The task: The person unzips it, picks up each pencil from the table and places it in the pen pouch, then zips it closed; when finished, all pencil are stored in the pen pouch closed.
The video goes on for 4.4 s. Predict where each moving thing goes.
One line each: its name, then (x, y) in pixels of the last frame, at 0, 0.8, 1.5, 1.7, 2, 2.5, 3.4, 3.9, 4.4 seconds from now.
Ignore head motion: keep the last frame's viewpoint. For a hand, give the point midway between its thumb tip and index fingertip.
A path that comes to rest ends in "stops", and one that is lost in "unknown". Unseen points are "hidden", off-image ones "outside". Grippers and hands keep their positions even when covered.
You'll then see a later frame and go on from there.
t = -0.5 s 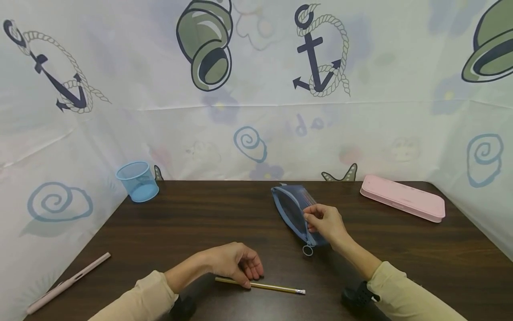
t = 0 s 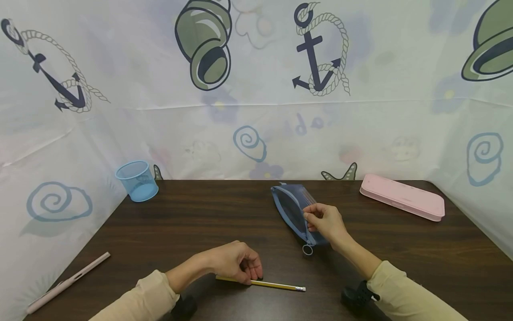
yellow pencil with white eraser: (261, 284) (262, 282) (257, 254) (255, 247) (260, 237) (276, 224) (291, 214) (298, 217) hidden
left hand: (248, 281) (248, 280) (246, 257) (246, 249) (252, 238) (271, 224) (284, 210) (289, 210) (281, 208)

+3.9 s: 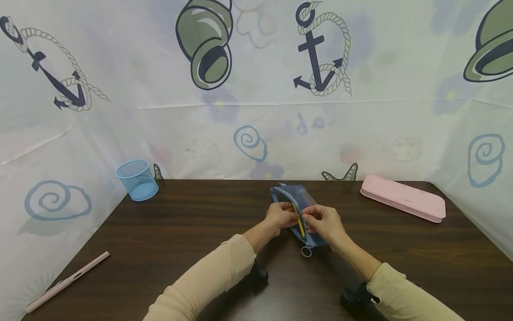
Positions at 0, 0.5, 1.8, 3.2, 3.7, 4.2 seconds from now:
blue mesh zippered pen pouch: (300, 213) (300, 214) (298, 221) (293, 220) (289, 218) (288, 214)
left hand: (289, 210) (281, 208) (254, 210) (248, 220) (248, 214) (306, 241)
right hand: (296, 215) (298, 216) (307, 222) (326, 225) (320, 225) (318, 221)

